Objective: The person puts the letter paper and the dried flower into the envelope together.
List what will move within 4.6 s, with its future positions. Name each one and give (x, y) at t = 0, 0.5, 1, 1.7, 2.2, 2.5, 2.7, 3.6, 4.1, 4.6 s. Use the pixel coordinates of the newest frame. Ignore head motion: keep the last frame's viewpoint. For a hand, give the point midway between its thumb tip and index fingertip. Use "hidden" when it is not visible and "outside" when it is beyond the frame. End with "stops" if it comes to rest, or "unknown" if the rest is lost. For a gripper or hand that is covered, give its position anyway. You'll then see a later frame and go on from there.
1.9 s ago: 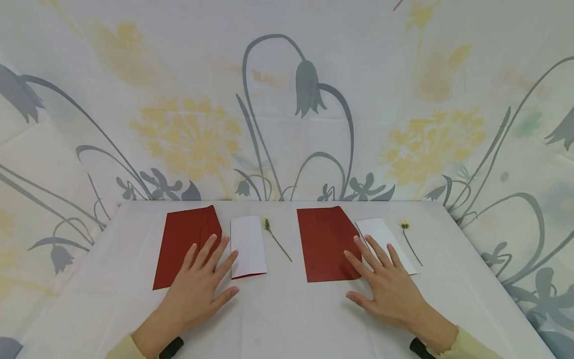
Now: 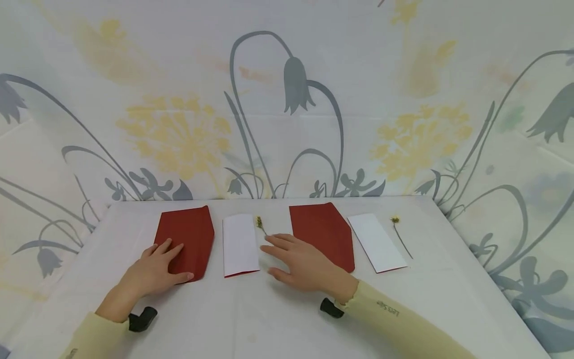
left hand: (191, 260) (190, 262) (189, 262) (189, 256) (196, 252) (199, 255) (198, 257) (200, 243) stops
right hand: (268, 259) (214, 261) (195, 278) (197, 281) (197, 280) (198, 280) (197, 281) (198, 280) (200, 279) (204, 281)

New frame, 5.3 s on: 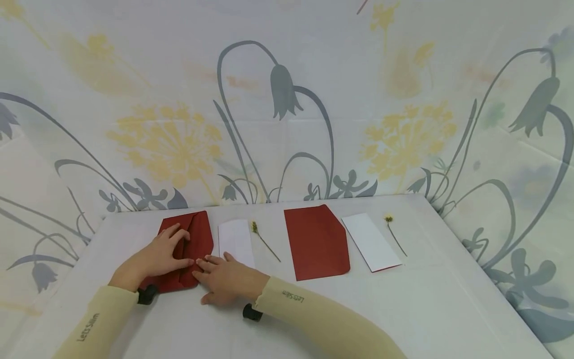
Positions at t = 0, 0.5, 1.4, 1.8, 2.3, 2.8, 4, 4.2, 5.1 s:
right hand: (200, 287) (213, 264) (245, 243) (243, 238) (244, 238) (244, 242) (248, 241) (248, 238) (251, 245)

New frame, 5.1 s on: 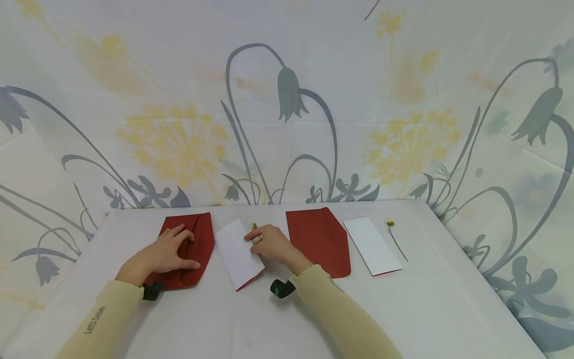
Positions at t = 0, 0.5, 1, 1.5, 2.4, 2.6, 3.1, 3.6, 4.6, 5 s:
folded white letter paper: (239, 253) (239, 241) (222, 231) (213, 235) (201, 248) (200, 247) (198, 249) (196, 251) (191, 250) (191, 249)
right hand: (252, 245) (253, 235) (241, 227) (227, 230) (215, 241) (215, 241) (212, 243) (207, 248) (197, 247) (201, 243)

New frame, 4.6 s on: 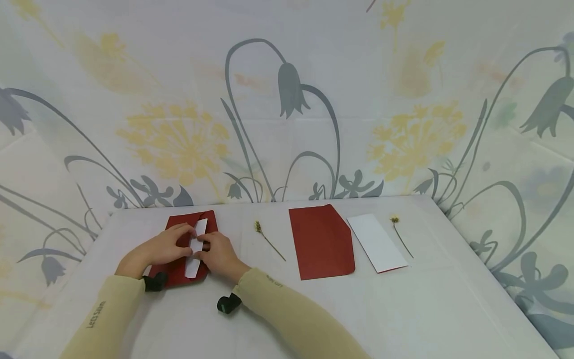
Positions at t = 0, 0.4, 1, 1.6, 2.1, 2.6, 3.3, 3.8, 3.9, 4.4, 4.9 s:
right hand: (201, 246) (205, 242) (203, 242) (199, 240) (200, 239) (202, 239) (198, 240) (202, 237) (202, 237) (211, 233) (231, 227)

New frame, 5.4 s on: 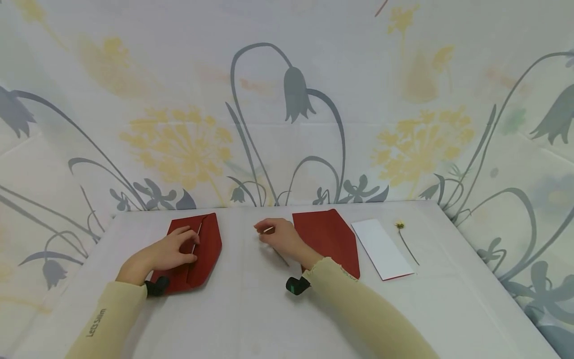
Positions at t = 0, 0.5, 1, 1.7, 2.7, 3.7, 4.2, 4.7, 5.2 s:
dried flower: (275, 249) (275, 249) (273, 248) (268, 245) (250, 246) (211, 245) (205, 247) (203, 251) (215, 240)
right hand: (260, 232) (267, 239) (267, 242) (268, 241) (245, 238) (217, 236) (208, 242) (215, 233) (235, 223)

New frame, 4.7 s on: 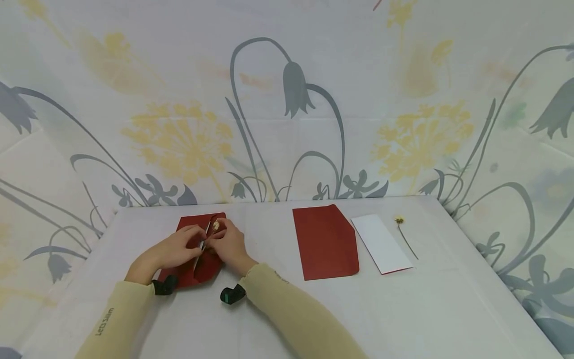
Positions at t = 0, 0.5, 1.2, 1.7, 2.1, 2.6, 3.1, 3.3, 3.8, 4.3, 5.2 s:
dried flower: (205, 245) (216, 234) (207, 237) (204, 240) (204, 239) (203, 239) (203, 239) (202, 240) (200, 241) (201, 243) hidden
left hand: (208, 244) (207, 242) (207, 242) (207, 238) (205, 235) (204, 233) (202, 231) (205, 235) (204, 241) (205, 246) (214, 252)
right hand: (216, 228) (236, 219) (214, 230) (214, 232) (211, 233) (209, 235) (211, 236) (211, 236) (212, 233) (211, 234) (219, 232)

